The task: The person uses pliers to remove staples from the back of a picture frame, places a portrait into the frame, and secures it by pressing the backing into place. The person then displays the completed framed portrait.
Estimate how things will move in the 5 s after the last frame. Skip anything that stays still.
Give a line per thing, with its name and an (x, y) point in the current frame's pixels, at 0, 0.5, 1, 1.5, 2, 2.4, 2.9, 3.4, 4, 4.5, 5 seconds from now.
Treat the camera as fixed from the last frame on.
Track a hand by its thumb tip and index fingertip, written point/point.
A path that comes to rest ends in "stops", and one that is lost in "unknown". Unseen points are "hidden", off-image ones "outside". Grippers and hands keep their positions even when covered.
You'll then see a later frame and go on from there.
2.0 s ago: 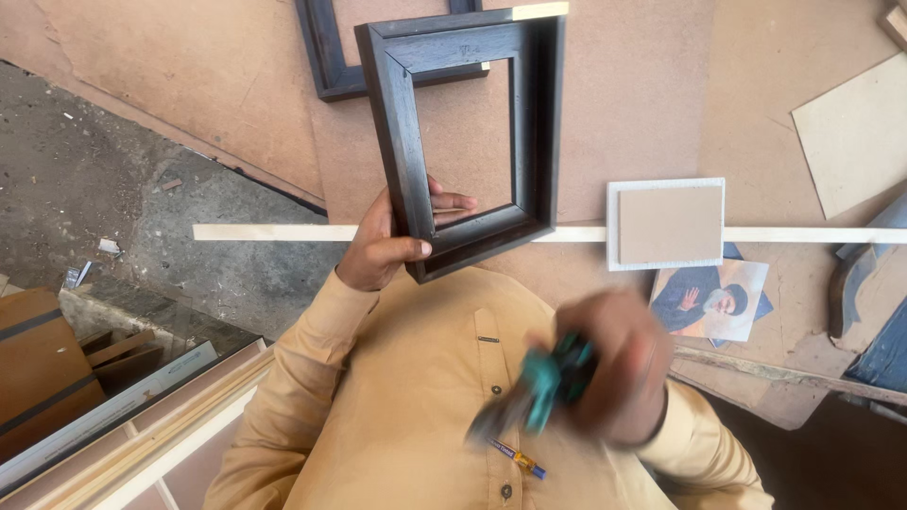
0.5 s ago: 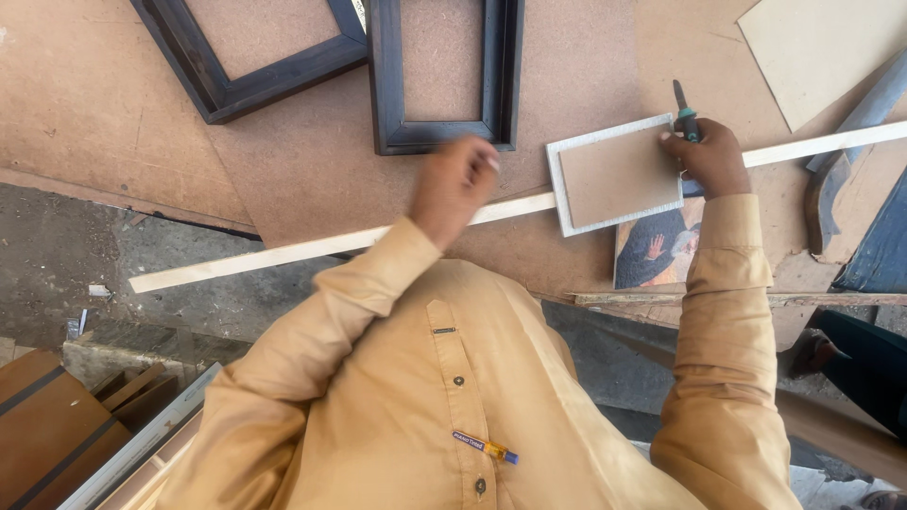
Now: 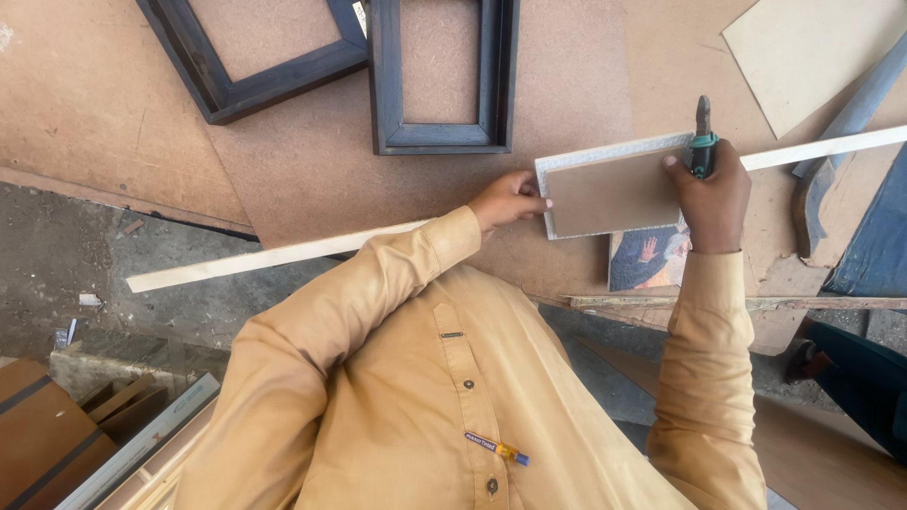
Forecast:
green-handled pliers: (703, 139) (573, 189) (509, 246) (426, 267) (429, 254) (435, 252) (435, 257) stops
white-edged backing board: (615, 188) (468, 272) (362, 289) (353, 313) (367, 310) (361, 312) (378, 311) (378, 315) (386, 292) (384, 306) (387, 306)
left hand: (549, 206)/(548, 188) (379, 234)/(470, 197) (301, 198)/(380, 257) (322, 224)/(395, 257) (343, 216)/(411, 239) (334, 227)/(408, 236) (360, 212)/(429, 202) (358, 219)/(412, 244) (355, 195)/(404, 227) (370, 210)/(420, 237) (381, 207)/(425, 241)
right hand: (668, 161)/(695, 166) (547, 215)/(550, 203) (493, 262)/(493, 224) (458, 272)/(438, 238) (460, 244)/(455, 234) (460, 258)/(453, 235) (451, 263)/(443, 236) (440, 280)/(435, 257) (443, 289)/(434, 260) (455, 274)/(446, 241) (444, 271)/(447, 247)

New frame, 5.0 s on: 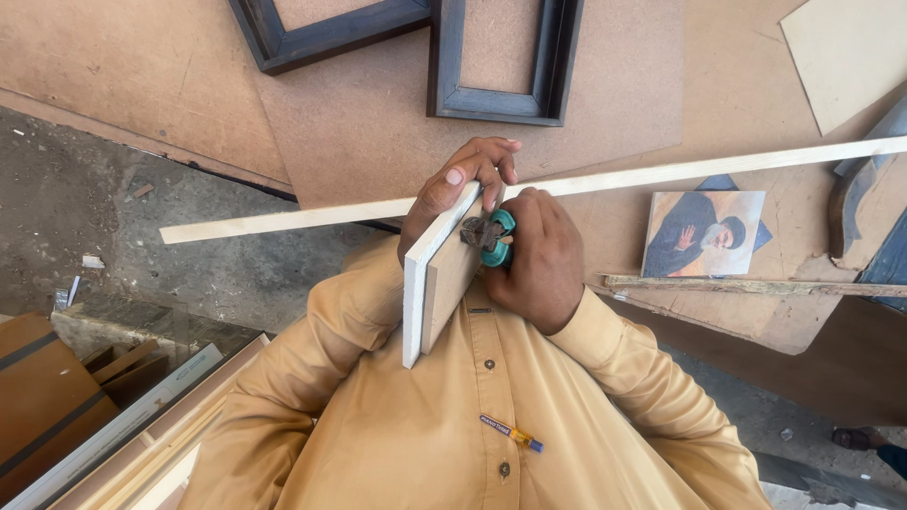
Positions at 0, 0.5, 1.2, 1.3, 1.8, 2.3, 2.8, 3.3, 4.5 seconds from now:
green-handled pliers: (492, 235) (472, 239) (448, 241) (487, 229) (470, 235) (485, 250) (500, 246) (521, 221) (518, 270)
white-edged backing board: (444, 272) (403, 273) (398, 236) (411, 236) (430, 257) (437, 256) (437, 274) (428, 274) (435, 297)
left hand: (454, 167)/(485, 210) (436, 148)/(482, 159) (399, 151)/(431, 192) (408, 173)/(437, 214) (424, 151)/(461, 196) (439, 168)/(469, 212) (459, 180)/(480, 215) (479, 167)/(510, 212) (473, 191)/(486, 223)
right hand: (496, 245)/(507, 219) (473, 262)/(480, 223) (460, 275)/(466, 238) (480, 257)/(485, 232) (449, 269)/(490, 228) (496, 273)/(499, 230) (515, 251)/(521, 212) (550, 197)/(564, 183) (527, 301)/(524, 276)

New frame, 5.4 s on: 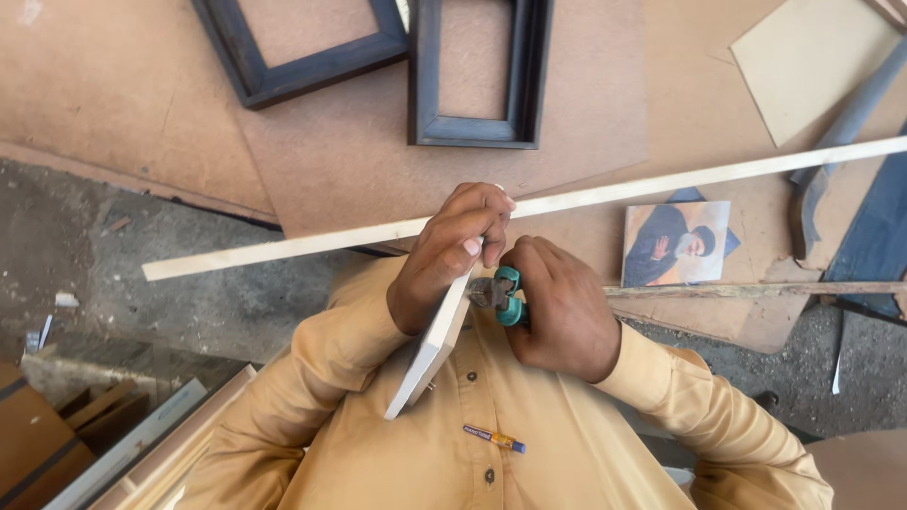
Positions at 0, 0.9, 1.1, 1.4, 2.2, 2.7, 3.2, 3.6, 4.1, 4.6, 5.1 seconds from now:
green-handled pliers: (503, 295) (528, 284) (512, 267) (476, 275) (507, 233) (511, 223) (506, 226) (506, 228) (507, 240) (517, 231) (516, 232)
white-edged backing board: (434, 337) (437, 297) (440, 288) (430, 287) (397, 290) (393, 294) (398, 287) (402, 291) (404, 296) (407, 275) (412, 282)
left hand: (468, 255)/(476, 265) (465, 212)/(477, 240) (457, 201)/(470, 233) (446, 216)/(463, 233) (387, 217)/(419, 225) (396, 202)/(419, 240) (399, 200)/(420, 228) (406, 202)/(427, 233) (422, 208)/(439, 239) (410, 191)/(425, 222) (424, 203)/(438, 232)
right hand: (511, 309)/(508, 271) (513, 308)/(512, 275) (512, 292)/(513, 258) (483, 303)/(489, 268) (524, 236)/(540, 216) (555, 217)/(556, 210) (531, 233)/(534, 212) (538, 225)/(535, 203) (532, 235)/(533, 216) (544, 239)/(546, 216) (545, 235)/(549, 215)

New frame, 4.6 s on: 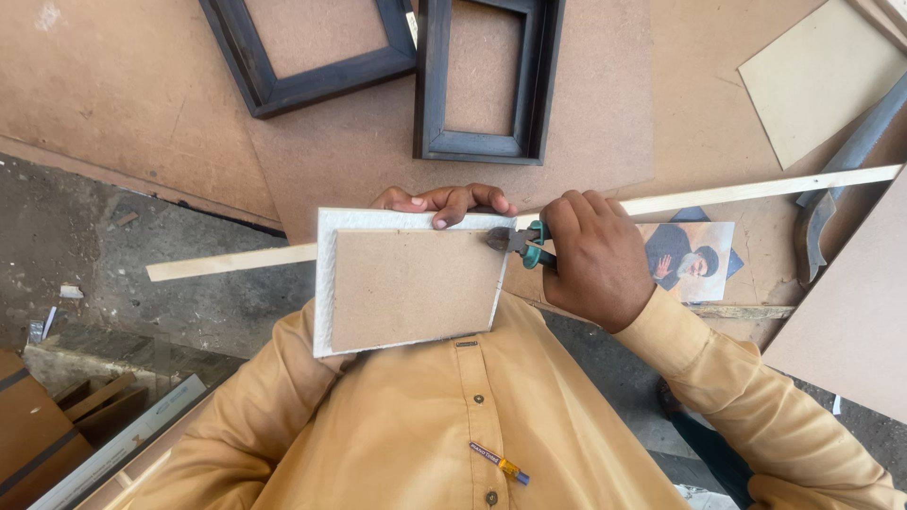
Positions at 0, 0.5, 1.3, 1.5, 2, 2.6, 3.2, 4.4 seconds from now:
green-handled pliers: (524, 242) (523, 244) (537, 263) (557, 270) (561, 289) (569, 277) (565, 274) (584, 284)
white-edged backing board: (412, 282) (417, 289) (434, 282) (445, 262) (457, 261) (453, 273) (478, 258) (502, 285)
left hand: (419, 199)/(432, 230) (432, 211)/(445, 240) (459, 194)/(463, 226) (468, 168)/(477, 215) (470, 163)/(478, 212) (443, 177)/(458, 226) (475, 169)/(482, 210) (531, 196)/(532, 240)
right hand: (551, 252)/(553, 229) (552, 248)/(556, 228) (551, 275)/(558, 252) (554, 294)/(565, 269) (541, 308)/(558, 285) (537, 285)/(547, 268) (536, 285)/(545, 269) (564, 307)/(577, 285)

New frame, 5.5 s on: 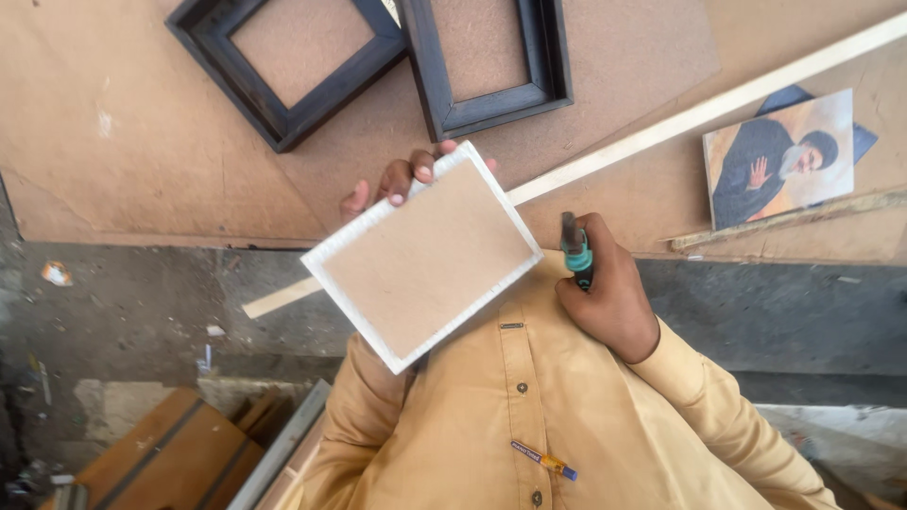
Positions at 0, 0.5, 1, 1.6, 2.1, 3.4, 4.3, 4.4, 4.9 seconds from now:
green-handled pliers: (575, 251) (533, 237) (530, 241) (537, 236) (534, 244) (588, 224) (555, 236) (549, 227) (540, 236)
white-edged backing board: (424, 256) (410, 270) (417, 271) (429, 266) (434, 272) (432, 261) (405, 288) (404, 271) (401, 270)
left hand: (365, 183)/(397, 213) (345, 221)/(387, 251) (362, 223)/(397, 245) (374, 209)/(409, 236) (386, 213)/(423, 239) (369, 180)/(407, 215) (350, 220)/(387, 257) (353, 209)/(388, 246) (336, 201)/(378, 248)
right hand: (569, 278)/(573, 237) (560, 267)/(553, 221) (546, 265)/(548, 242) (550, 265)/(551, 233) (545, 267)/(554, 244) (572, 292)/(556, 241) (576, 275)/(564, 219) (583, 266)/(568, 207) (581, 265)/(561, 214)

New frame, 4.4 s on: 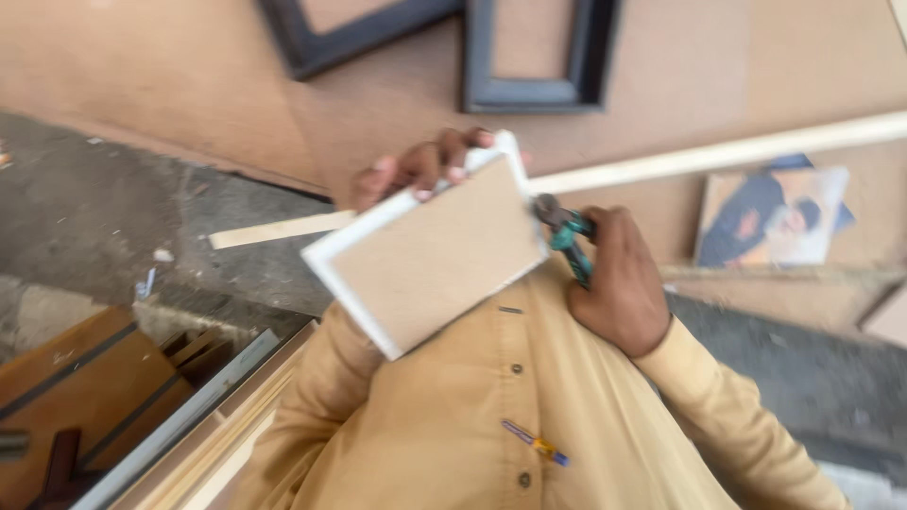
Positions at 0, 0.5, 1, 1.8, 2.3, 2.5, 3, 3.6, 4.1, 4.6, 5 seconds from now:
green-handled pliers: (564, 234) (555, 241) (534, 250) (580, 241) (593, 224) (617, 216) (585, 201) (704, 165) (607, 246) (588, 244) (592, 246)
white-edged backing board: (429, 245) (430, 243) (459, 261) (528, 209) (482, 214) (472, 199) (474, 227) (509, 183) (512, 163) (475, 169) (491, 167)
left hand: (392, 170)/(417, 217) (381, 157)/(410, 216) (433, 146)/(450, 204) (482, 108)/(480, 155) (393, 109)/(417, 183) (384, 100)/(406, 178) (433, 141)/(451, 185) (454, 154)/(490, 146) (474, 191)/(480, 131) (377, 182)/(432, 136) (380, 185)/(446, 142)
right hand: (589, 278)/(588, 217) (588, 277)/(581, 223) (568, 291)/(573, 240) (581, 295)/(601, 268) (582, 269)/(602, 236) (604, 251)/(641, 220) (538, 243)/(557, 217) (639, 187)/(666, 162) (622, 280)/(642, 233) (598, 292)/(613, 233) (599, 287)/(615, 230)

